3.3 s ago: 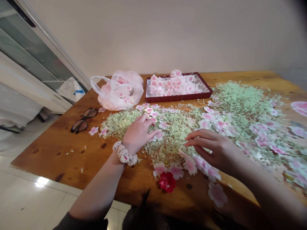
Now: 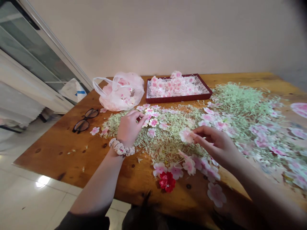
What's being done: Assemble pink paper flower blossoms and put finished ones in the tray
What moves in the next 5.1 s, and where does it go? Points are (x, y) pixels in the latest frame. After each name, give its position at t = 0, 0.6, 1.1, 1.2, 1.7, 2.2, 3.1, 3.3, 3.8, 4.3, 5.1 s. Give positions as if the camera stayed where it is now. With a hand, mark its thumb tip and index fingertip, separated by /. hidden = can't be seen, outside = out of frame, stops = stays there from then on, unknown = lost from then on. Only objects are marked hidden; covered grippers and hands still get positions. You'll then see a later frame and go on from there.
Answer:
pale pink paper blossom: (186, 135) (186, 136) (186, 134) (185, 134) (184, 135) (184, 135) (181, 141) (180, 147) (180, 145) (180, 144) (177, 140)
left hand: (148, 116)/(146, 120) (152, 121)/(145, 125) (141, 114)/(140, 114) (141, 114)/(140, 114) (151, 122)/(149, 124) (154, 126)/(153, 126) (175, 137)/(176, 139) (176, 141)/(177, 145) (180, 143)/(178, 146) (179, 142)/(177, 146) (176, 140)/(174, 142)
right hand: (193, 136)/(192, 138) (192, 136)/(191, 139) (192, 136)/(192, 138) (192, 136)/(191, 139) (191, 137)/(191, 139) (191, 137)/(190, 140) (191, 140)/(191, 142) (186, 145)/(188, 148) (184, 144)/(188, 146) (185, 142)/(190, 142) (193, 143)/(193, 145)

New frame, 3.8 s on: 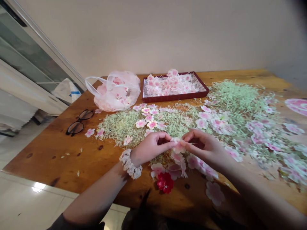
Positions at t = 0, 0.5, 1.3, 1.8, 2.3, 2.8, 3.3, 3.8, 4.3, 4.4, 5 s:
pale pink paper blossom: (177, 144) (177, 143) (175, 139) (175, 139) (174, 140) (175, 140) (179, 144) (182, 144) (182, 143) (182, 142) (181, 138)
left hand: (178, 143)/(175, 146) (176, 142)/(174, 146) (173, 139)/(171, 142) (173, 140)/(171, 142) (174, 140)/(170, 143) (175, 140)/(172, 143) (181, 145)/(179, 148) (179, 145)/(183, 144) (179, 144)/(183, 144) (179, 144)/(184, 143) (176, 141)/(185, 139)
right hand: (181, 144)/(186, 145) (182, 141)/(187, 141) (191, 142)/(191, 144) (191, 140)/(191, 139) (192, 134)/(195, 135) (192, 132)/(191, 132) (183, 150)/(180, 151) (190, 151)/(181, 149) (191, 154)/(181, 153) (190, 153)/(180, 152) (182, 143)/(179, 131)

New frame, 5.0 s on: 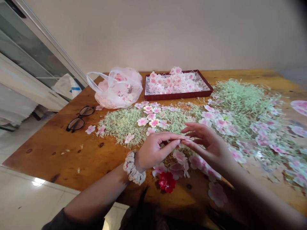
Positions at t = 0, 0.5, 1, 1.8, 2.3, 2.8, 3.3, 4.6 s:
pale pink paper blossom: (185, 137) (197, 130) (200, 129) (200, 132) stops
sprig of pink paper blossoms: (182, 161) (182, 161) (189, 158) (176, 165) (177, 164) (178, 164) (174, 162) (190, 71)
left hand: (180, 141)/(188, 139) (182, 160)/(180, 150) (179, 153)/(174, 152) (182, 144)/(179, 147) (184, 147)/(178, 152) (186, 152)/(179, 157) (188, 154)/(181, 157) (170, 135)/(173, 127)
right hand: (186, 142)/(183, 130) (199, 131)/(196, 128) (203, 130)/(203, 126) (191, 159)/(184, 160) (195, 162)/(187, 162) (194, 159)/(188, 160) (189, 156)/(188, 158) (204, 69)/(208, 63)

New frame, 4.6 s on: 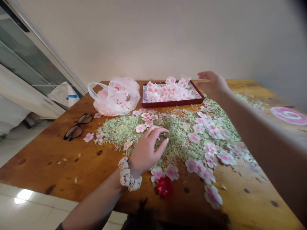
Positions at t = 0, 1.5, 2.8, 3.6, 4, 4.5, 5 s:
pink and white paper blossom: hidden (150, 122) (177, 144) (171, 140) (175, 148) (180, 140) (174, 139)
left hand: (167, 140)/(170, 133) (150, 124)/(151, 122) (172, 148)/(172, 147) (173, 145)/(166, 147) (178, 155)/(169, 153) (175, 143)/(175, 147) (172, 141)/(172, 145)
right hand: (196, 81)/(199, 75) (204, 126)/(199, 125) (178, 146)/(170, 137) (176, 145)/(170, 137) (175, 148)/(170, 146) (185, 136)/(184, 134) (180, 142)/(177, 142)

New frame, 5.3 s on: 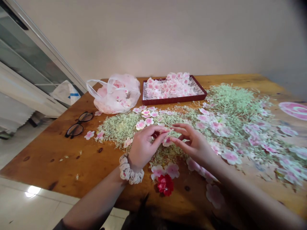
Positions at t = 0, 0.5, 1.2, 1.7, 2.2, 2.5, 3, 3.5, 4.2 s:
pink and white paper blossom: (168, 138) (172, 137) (172, 139) (170, 135) (184, 135) (184, 137) (177, 138) (177, 138) (174, 137)
left hand: (166, 134)/(168, 131) (171, 138)/(171, 127) (172, 137)/(172, 145) (167, 131)/(169, 141) (169, 136)/(176, 133) (168, 132)/(162, 116) (173, 140)/(170, 139) (174, 138)/(175, 136) (174, 137)/(172, 139)
right hand: (174, 138)/(174, 127) (177, 138)/(177, 142) (176, 141)/(177, 146) (180, 139)/(183, 145) (190, 132)/(192, 136) (188, 134)/(192, 134) (184, 137)/(185, 138) (183, 137)/(186, 140) (180, 138)/(185, 139)

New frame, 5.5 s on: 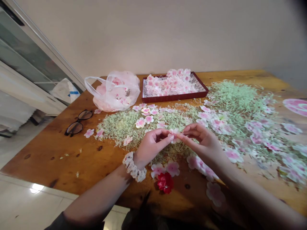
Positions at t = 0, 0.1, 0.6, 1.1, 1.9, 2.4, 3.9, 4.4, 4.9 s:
pink and white paper blossom: (173, 134) (173, 135) (169, 133) (170, 133) (172, 134) (172, 135) (177, 138) (178, 136) (181, 138)
left hand: (174, 137)/(174, 137) (174, 137)/(174, 138) (170, 133)/(169, 136) (169, 134)/(167, 136) (170, 135)/(169, 136) (172, 136)/(171, 137) (175, 140)/(178, 139) (176, 139)/(182, 136) (175, 142)/(182, 138)
right hand: (180, 136)/(184, 133) (179, 137)/(183, 134) (175, 153)/(174, 153) (175, 149)/(177, 152) (181, 142)/(178, 137) (186, 133)/(187, 137) (181, 142)/(181, 142) (183, 142)/(183, 143) (178, 141)/(175, 137)

